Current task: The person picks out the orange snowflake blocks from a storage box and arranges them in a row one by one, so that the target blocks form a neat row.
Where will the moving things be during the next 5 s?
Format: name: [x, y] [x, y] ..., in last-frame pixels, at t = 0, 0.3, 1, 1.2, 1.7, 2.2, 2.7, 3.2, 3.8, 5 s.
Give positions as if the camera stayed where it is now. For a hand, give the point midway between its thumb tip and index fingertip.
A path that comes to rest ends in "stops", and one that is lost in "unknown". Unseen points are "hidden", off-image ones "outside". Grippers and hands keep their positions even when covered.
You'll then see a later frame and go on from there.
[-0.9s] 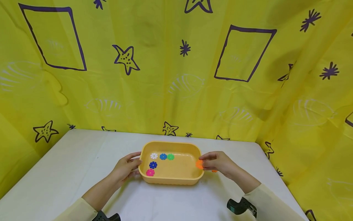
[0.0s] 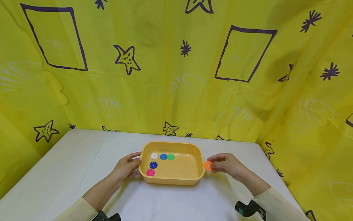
orange snowflake block: [208, 166] [211, 166] [215, 166] [217, 166] [221, 167] [223, 167] stops
right hand: [211, 164] [213, 164] [219, 165] [220, 165] [224, 166] [227, 167] stops

